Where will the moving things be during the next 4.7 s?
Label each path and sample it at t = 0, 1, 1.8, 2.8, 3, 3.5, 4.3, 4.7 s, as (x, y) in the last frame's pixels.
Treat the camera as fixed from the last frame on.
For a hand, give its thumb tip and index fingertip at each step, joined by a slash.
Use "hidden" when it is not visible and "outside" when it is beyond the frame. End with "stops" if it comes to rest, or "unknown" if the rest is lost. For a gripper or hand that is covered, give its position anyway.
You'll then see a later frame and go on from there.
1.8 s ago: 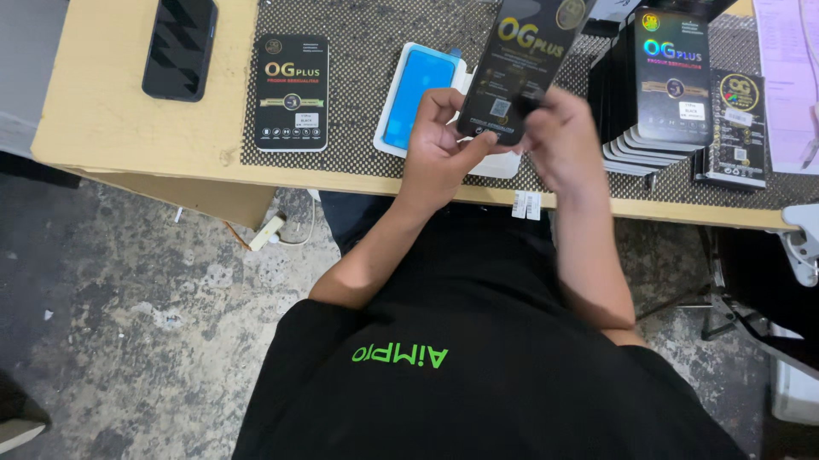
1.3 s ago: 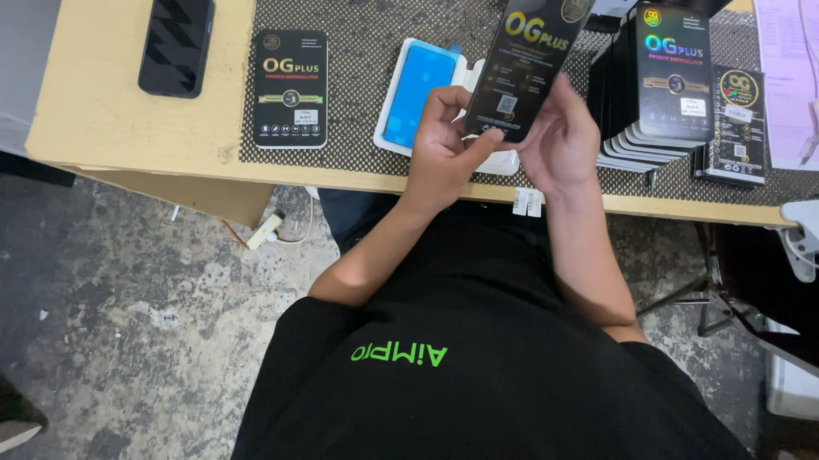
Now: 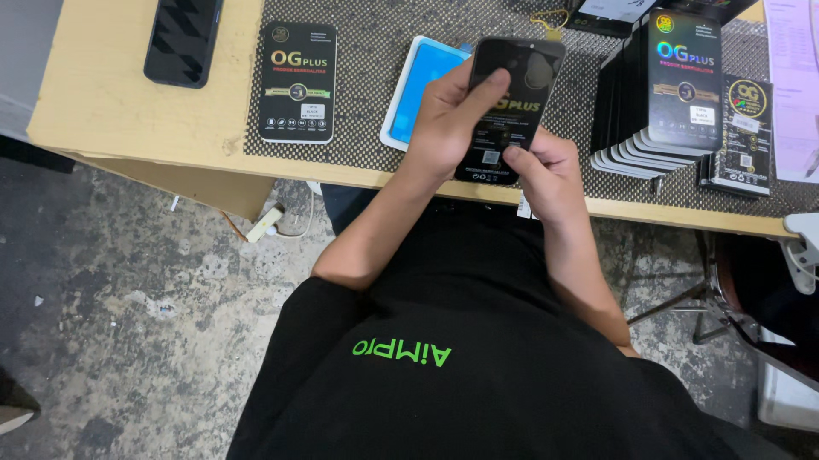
OG Plus phone screen assembly: (508, 111) (554, 135) (556, 137) (557, 137) (556, 136) (559, 138) (538, 113) (525, 87)
left hand: (503, 83)/(521, 69) (534, 169)/(548, 148) (534, 170)/(547, 150) (534, 167)/(541, 158) (534, 168)/(542, 157) (538, 170)/(546, 156) (525, 150)/(534, 132) (511, 124)/(485, 68)
right hand: (509, 156)/(498, 147) (560, 112)/(562, 71) (580, 117)/(570, 61) (587, 94)/(556, 92) (617, 93)/(561, 82) (632, 70)/(559, 77) (628, 101)/(564, 69) (525, 150)/(533, 118)

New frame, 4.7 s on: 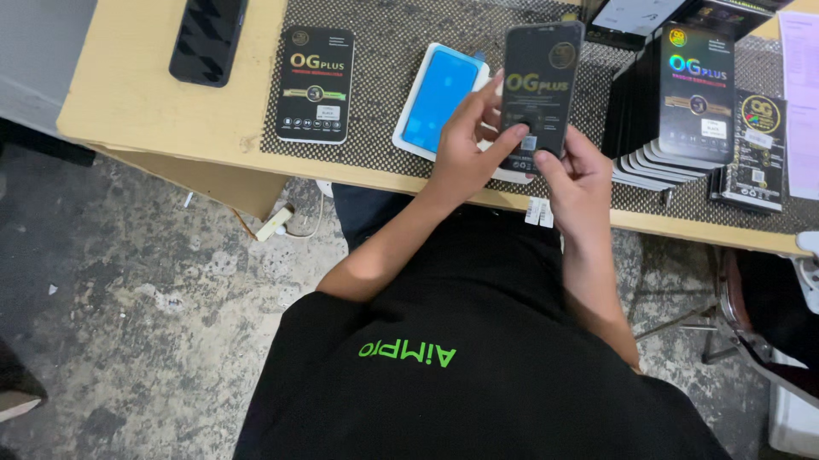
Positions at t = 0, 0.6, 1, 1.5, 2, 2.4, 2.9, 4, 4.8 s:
OG Plus phone screen assembly: (537, 97) (513, 93) (513, 101) (517, 103) (518, 102) (514, 100) (512, 97) stops
white barcode sticker: (546, 213) (546, 213) (546, 213) (546, 213) (553, 150) (510, 131) (503, 127) (498, 127) (496, 124)
slim black pen: (667, 197) (667, 197) (667, 197) (667, 197) (667, 197) (667, 197) (667, 197) hidden (682, 184)
left hand: (523, 133)/(499, 77) (508, 125)/(525, 95) (500, 133)/(518, 106) (505, 129)/(531, 107) (502, 142)/(529, 107) (493, 147)/(516, 117) (505, 134)/(518, 105) (517, 133)/(524, 106) (511, 135)/(513, 105)
right hand: (536, 159)/(545, 128) (498, 177)/(524, 127) (556, 168)/(553, 146) (576, 252)/(558, 230) (557, 159)/(557, 161) (506, 136)/(525, 138) (528, 127)/(563, 138) (670, 202)/(695, 203) (621, 185)/(642, 180)

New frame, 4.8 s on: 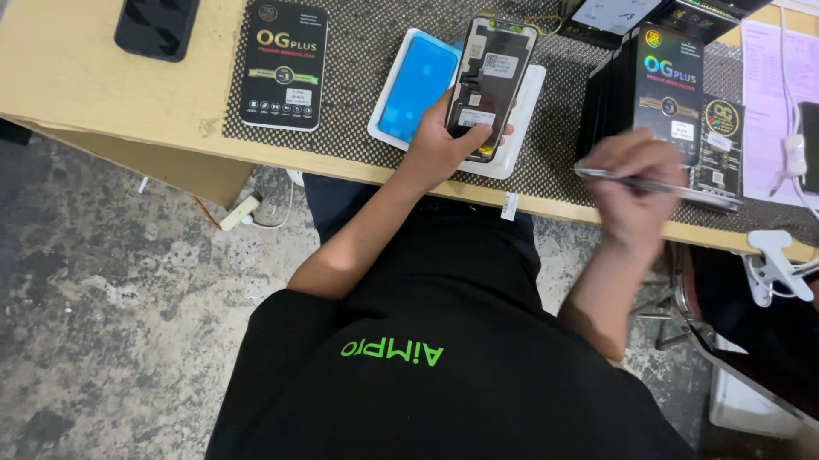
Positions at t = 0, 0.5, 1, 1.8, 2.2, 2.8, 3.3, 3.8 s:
slim black pen: (655, 187) (556, 156) (557, 160) (554, 161) (553, 163) (550, 162) (550, 162) (635, 193)
left hand: (492, 132)/(495, 100) (490, 143)/(500, 110) (487, 144)/(499, 111) (487, 144)/(500, 115) (488, 144)/(501, 115) (485, 146)/(498, 118) (485, 145)/(498, 118) (492, 142)/(497, 109)
right hand: (598, 186)/(619, 182) (503, 146)/(515, 150) (503, 149)/(514, 152) (499, 149)/(512, 153) (499, 148)/(505, 153) (499, 146)/(513, 154) (500, 146)/(512, 155) (598, 192)/(598, 207)

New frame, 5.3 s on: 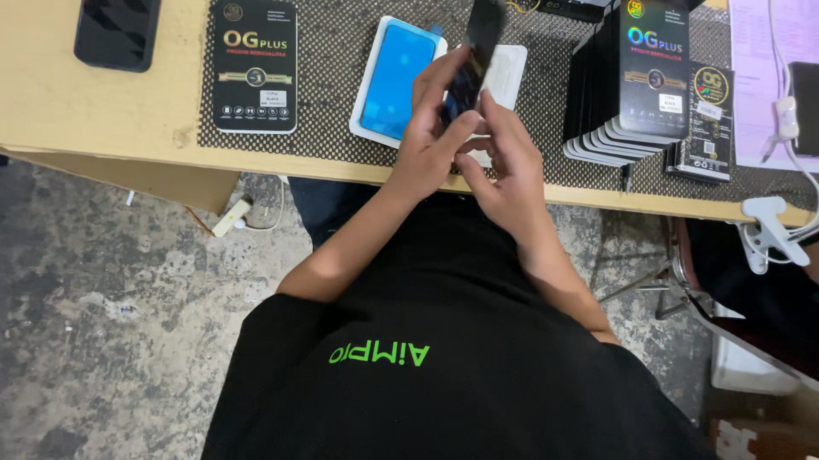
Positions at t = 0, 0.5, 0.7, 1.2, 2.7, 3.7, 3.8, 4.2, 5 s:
OG Plus phone screen assembly: (471, 66) (482, 80) (499, 91) (508, 115) (519, 164) (520, 154) (520, 142) (515, 136) (516, 154)
white barcode sticker: hidden (473, 114) (484, 127) (495, 151) (497, 208) (503, 198) (501, 184) (485, 166) (496, 193)
left hand: (473, 120)/(464, 62) (448, 110)/(486, 85) (461, 115)/(496, 96) (457, 142)/(494, 116) (479, 208)/(509, 175) (479, 195)/(515, 162) (463, 192)/(511, 169) (519, 178)/(490, 81) (478, 155)/(475, 97)
right hand: (462, 156)/(486, 101) (495, 147)/(523, 93) (518, 130)/(542, 70) (519, 142)/(538, 95) (535, 194)/(515, 185) (532, 187)/(550, 143) (529, 175)/(617, 107) (516, 172)/(514, 149) (525, 187)/(519, 153)

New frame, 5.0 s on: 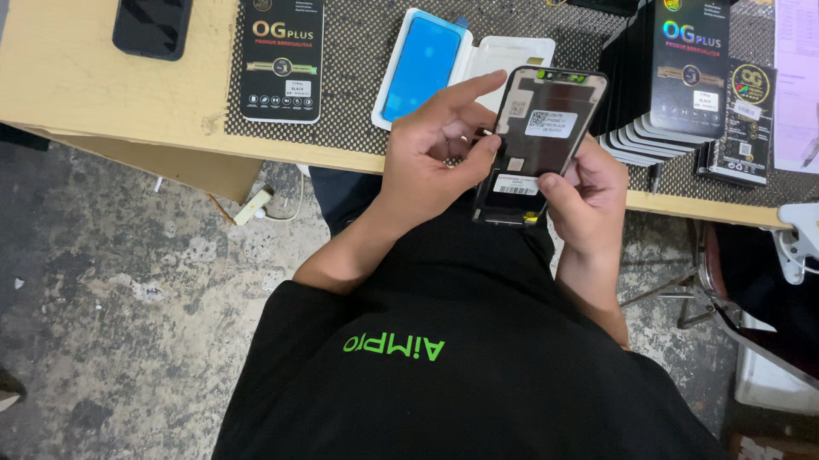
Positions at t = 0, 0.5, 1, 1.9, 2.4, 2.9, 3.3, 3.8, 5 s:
OG Plus phone screen assembly: (537, 146) (544, 152) (539, 143) (541, 151) (537, 147) (530, 128) (547, 174) (528, 139) (492, 75)
white barcode sticker: (516, 185) (525, 193) (521, 184) (514, 190) (511, 188) (519, 165) hidden hidden hidden
left hand: (498, 146)/(498, 85) (498, 157)/(507, 96) (516, 176)/(502, 93) (511, 164)/(510, 91) (507, 149)/(516, 108) (479, 105)/(512, 101) (527, 150)/(532, 142) (515, 133)/(515, 125) (487, 49)/(467, 76)
right hand: (545, 180)/(541, 146) (555, 185)/(549, 160) (546, 182)/(543, 147) (544, 187)/(541, 158) (536, 187)/(544, 147) (540, 162)/(527, 127) (521, 167)/(498, 170) (545, 127)/(544, 110) (520, 145)/(533, 99)

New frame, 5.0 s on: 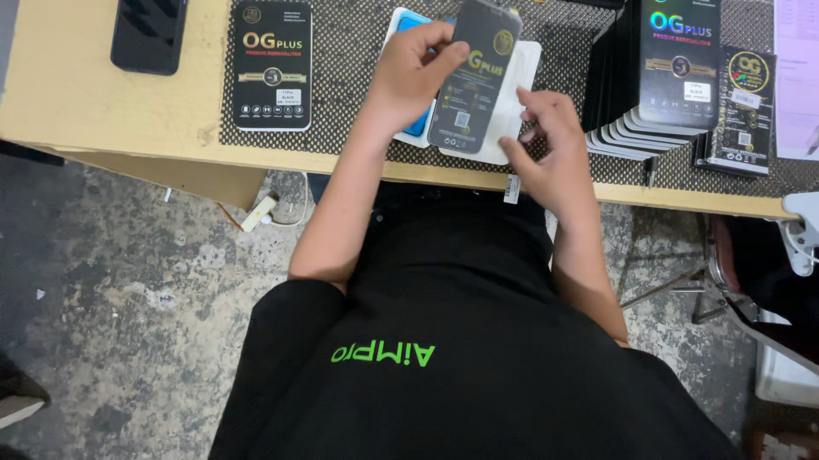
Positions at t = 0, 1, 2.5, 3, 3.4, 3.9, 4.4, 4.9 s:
OG Plus phone screen assembly: (473, 77) (487, 86) (498, 82) (499, 83) (502, 83) (500, 82) (501, 75) (493, 93)
white foam tray with blue sheet: (448, 86) (441, 78) (450, 78) stops
left hand: (467, 52)/(448, 79) (488, 61)/(483, 38) (494, 97)/(494, 59) (499, 110)/(498, 70) (498, 115)/(502, 76) (496, 128)/(505, 88) (500, 109)/(509, 97) (443, 166)/(468, 136)
right hand: (507, 145)/(517, 99) (498, 159)/(511, 110) (495, 156)/(500, 118) (497, 156)/(501, 120) (498, 156)/(503, 117) (497, 158)/(502, 115) (500, 157)/(499, 118) (493, 123)/(508, 76)

